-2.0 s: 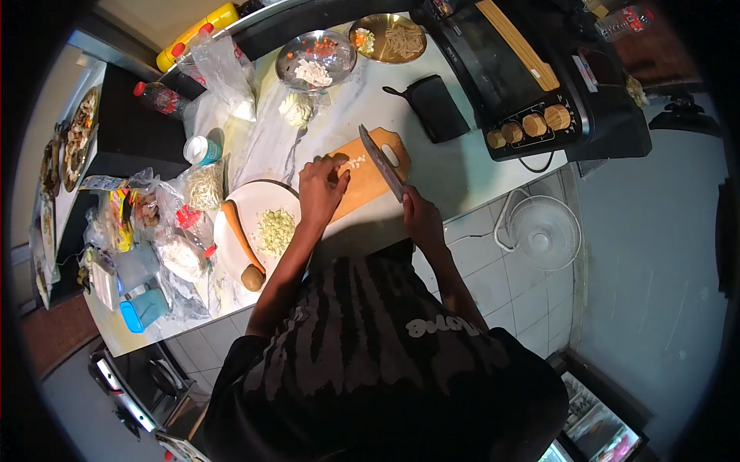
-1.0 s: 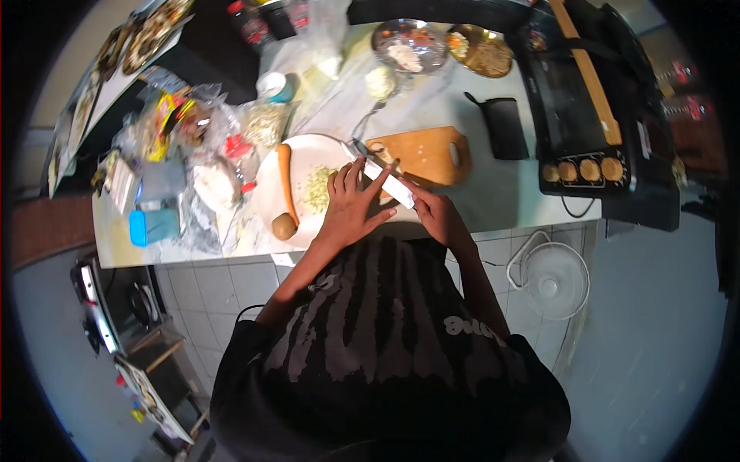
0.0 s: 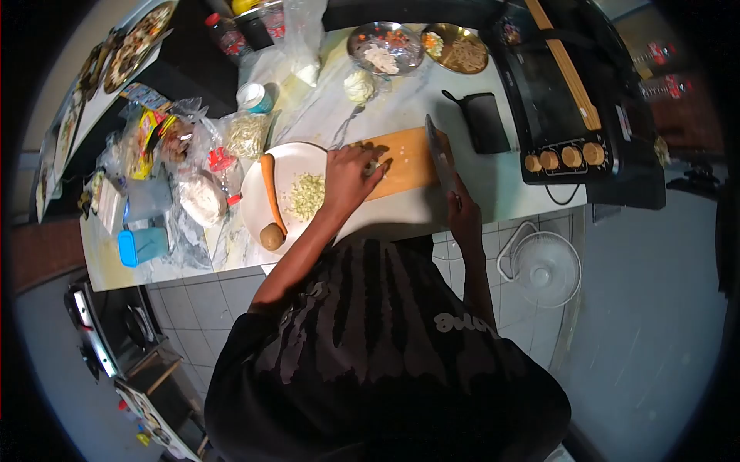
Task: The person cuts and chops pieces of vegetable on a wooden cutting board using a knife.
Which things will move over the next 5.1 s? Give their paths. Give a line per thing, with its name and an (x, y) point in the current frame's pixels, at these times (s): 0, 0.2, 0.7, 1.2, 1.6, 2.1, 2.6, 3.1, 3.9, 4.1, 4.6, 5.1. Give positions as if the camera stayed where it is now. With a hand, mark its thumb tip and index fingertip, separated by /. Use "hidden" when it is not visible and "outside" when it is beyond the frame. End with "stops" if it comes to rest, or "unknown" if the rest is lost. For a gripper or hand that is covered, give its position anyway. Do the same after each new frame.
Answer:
kitchen knife: (443, 167) (435, 171) (424, 182) (416, 184) (368, 188) (361, 174) (414, 150) (356, 189) (395, 149) (409, 148) (412, 160) (407, 174)
left hand: (384, 166)/(379, 145) (401, 161)/(398, 146) (405, 158)/(402, 150) (403, 157)/(402, 152) (335, 177)/(330, 168) (342, 201)/(311, 195) (378, 178)/(372, 171) (397, 204)/(366, 178) (386, 191)/(378, 175) (380, 179)/(374, 174) (389, 177)/(382, 169) (391, 177)/(383, 167)
right hand: (450, 192)/(452, 174) (448, 197)/(451, 177) (431, 206)/(436, 183) (424, 207)/(428, 184) (393, 205)/(378, 178) (389, 193)/(376, 170) (430, 169)/(421, 149) (393, 194)/(378, 182) (418, 168)/(409, 149) (429, 167)/(420, 150) (437, 181)/(426, 159) (436, 193)/(420, 174)

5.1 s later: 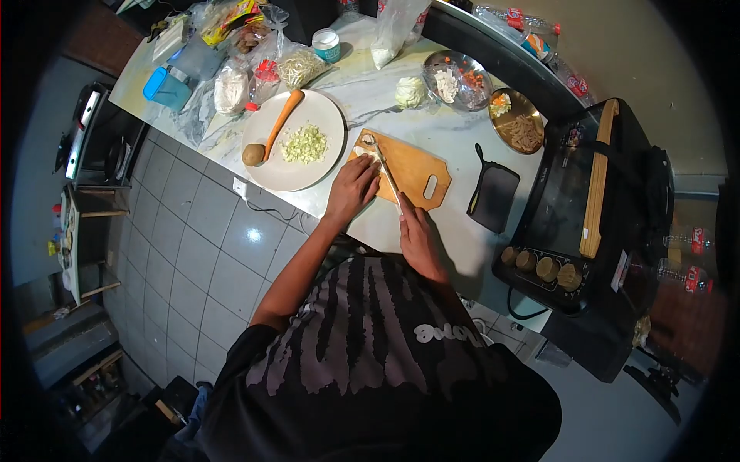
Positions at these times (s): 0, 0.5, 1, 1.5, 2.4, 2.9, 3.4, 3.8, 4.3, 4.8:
kitchen knife: (391, 182) (391, 182) (393, 183) (393, 182) (391, 174) stops
left hand: (377, 176)/(377, 163) (376, 176)/(378, 163) (379, 154)/(374, 138) (385, 151)/(379, 135) (376, 165)/(374, 158) stops
right hand: (404, 216)/(401, 190) (402, 215)/(400, 192) (402, 213)/(400, 192) (405, 210)/(403, 190) (407, 209)/(404, 184) (405, 200)/(401, 178) (403, 194)/(400, 172) (402, 192)/(401, 167) (409, 188)/(407, 176) (404, 199)/(401, 181)

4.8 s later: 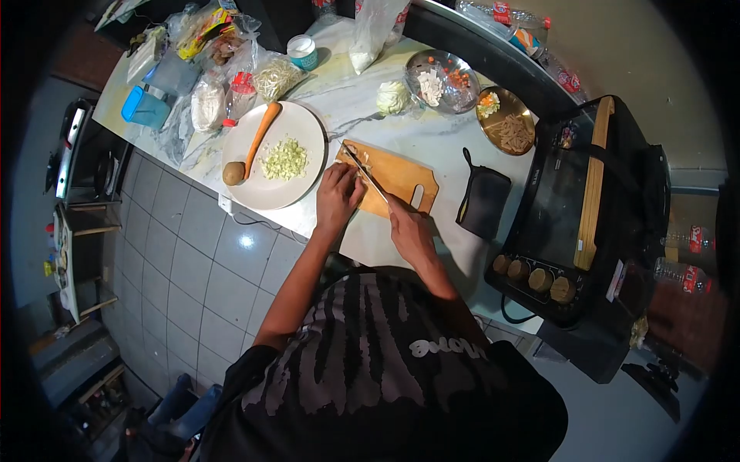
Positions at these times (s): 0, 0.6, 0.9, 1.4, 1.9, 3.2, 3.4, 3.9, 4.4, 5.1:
kitchen knife: (373, 182) (382, 182) (382, 188) (416, 146) (432, 131) (432, 156) (428, 150) (427, 156) (397, 196) (378, 213)
pale cabbage leaf piece: hidden hidden hidden hidden (384, 158) (348, 178) stops
thin cabbage strip: hidden hidden hidden hidden (393, 163) (390, 178) (388, 178) (394, 184) stops
left hand: (358, 179)/(355, 167) (358, 179)/(355, 166) (362, 180)/(358, 168) (376, 163)/(377, 156) (373, 155)/(377, 150) (370, 163)/(372, 159) (373, 162)/(375, 158) (373, 166)/(383, 158) (370, 169)/(380, 157) (367, 183)/(378, 169)
right hand: (390, 213)/(386, 193) (398, 211)/(395, 192) (395, 215)/(397, 198) (392, 181)/(405, 177) (386, 163)/(403, 162) (397, 179)/(413, 177) (399, 176)/(415, 171) (408, 182)/(423, 176) (380, 225)/(386, 232) (368, 255)/(383, 229)

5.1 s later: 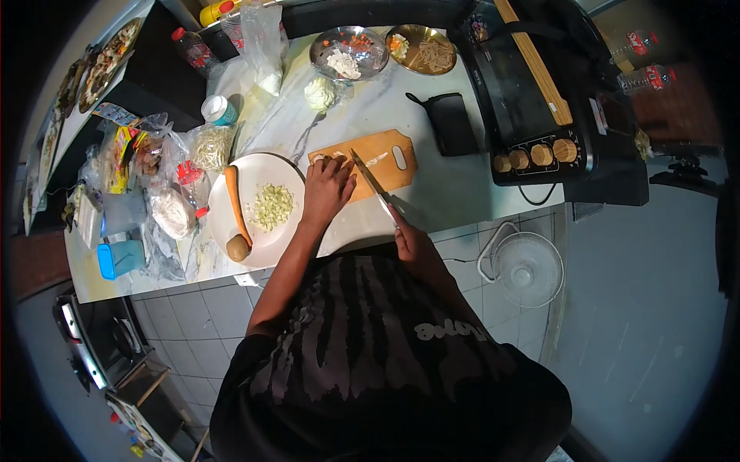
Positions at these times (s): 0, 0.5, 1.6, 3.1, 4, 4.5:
kitchen knife: (379, 192) (379, 191) (393, 176) (321, 197) (367, 178) (367, 183)
left hand: (352, 175)/(352, 158) (353, 168)/(353, 156) (351, 157)/(348, 150) (257, 199)/(249, 187) (341, 157)/(336, 153) (341, 155)/(336, 152)
right hand: (396, 230)/(392, 201) (396, 228)/(393, 203) (418, 191)/(417, 189) (351, 205)/(351, 204) (386, 211)/(382, 186) (383, 212)/(379, 189)

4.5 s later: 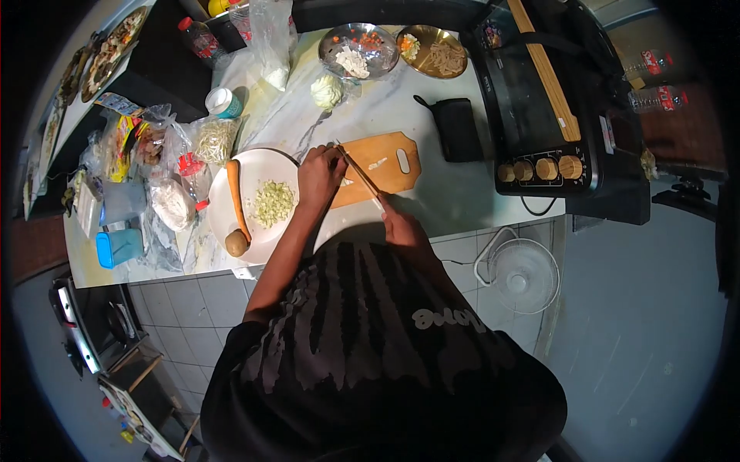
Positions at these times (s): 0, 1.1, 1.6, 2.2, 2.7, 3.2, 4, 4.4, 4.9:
kitchen knife: (369, 185) (375, 183) (373, 181) (374, 178) (372, 176) (375, 172) (388, 169) (384, 171) (353, 136)
left hand: (344, 156)/(339, 152) (347, 156)/(341, 151) (347, 156)/(341, 153) (347, 155)/(341, 153) (348, 152)/(341, 150) (349, 154)/(342, 149) (361, 141)/(362, 121) (348, 140)/(354, 130) (341, 172)/(338, 154)
right hand: (384, 215)/(381, 192) (392, 208)/(394, 202) (391, 211)/(392, 204) (392, 206)/(392, 198) (390, 204)/(389, 193) (395, 202)/(394, 191) (409, 196)/(404, 194) (407, 198)/(401, 195) (350, 179)/(357, 164)

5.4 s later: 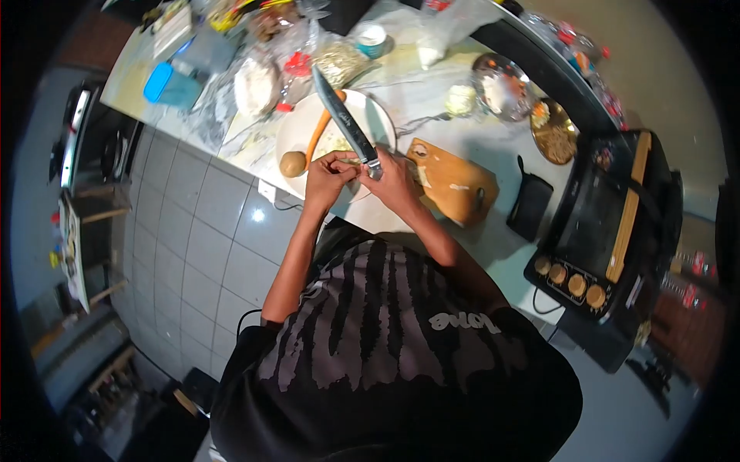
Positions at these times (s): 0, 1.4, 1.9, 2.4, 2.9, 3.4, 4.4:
kitchen knife: (351, 131) (451, 133) (438, 134) (406, 115) (381, 111) (363, 114) (485, 196)
left hand: (355, 167)/(355, 154) (437, 154)/(434, 150) (400, 150)/(404, 141) (363, 136)/(369, 134) (349, 148)/(350, 150) (329, 147)/(331, 151) (461, 194)/(469, 183)
right hand: (359, 165)/(367, 156) (438, 157)/(452, 150) (410, 147)/(418, 147) (371, 136)/(381, 128) (350, 146)/(364, 138) (348, 145)/(358, 139) (471, 226)/(481, 213)

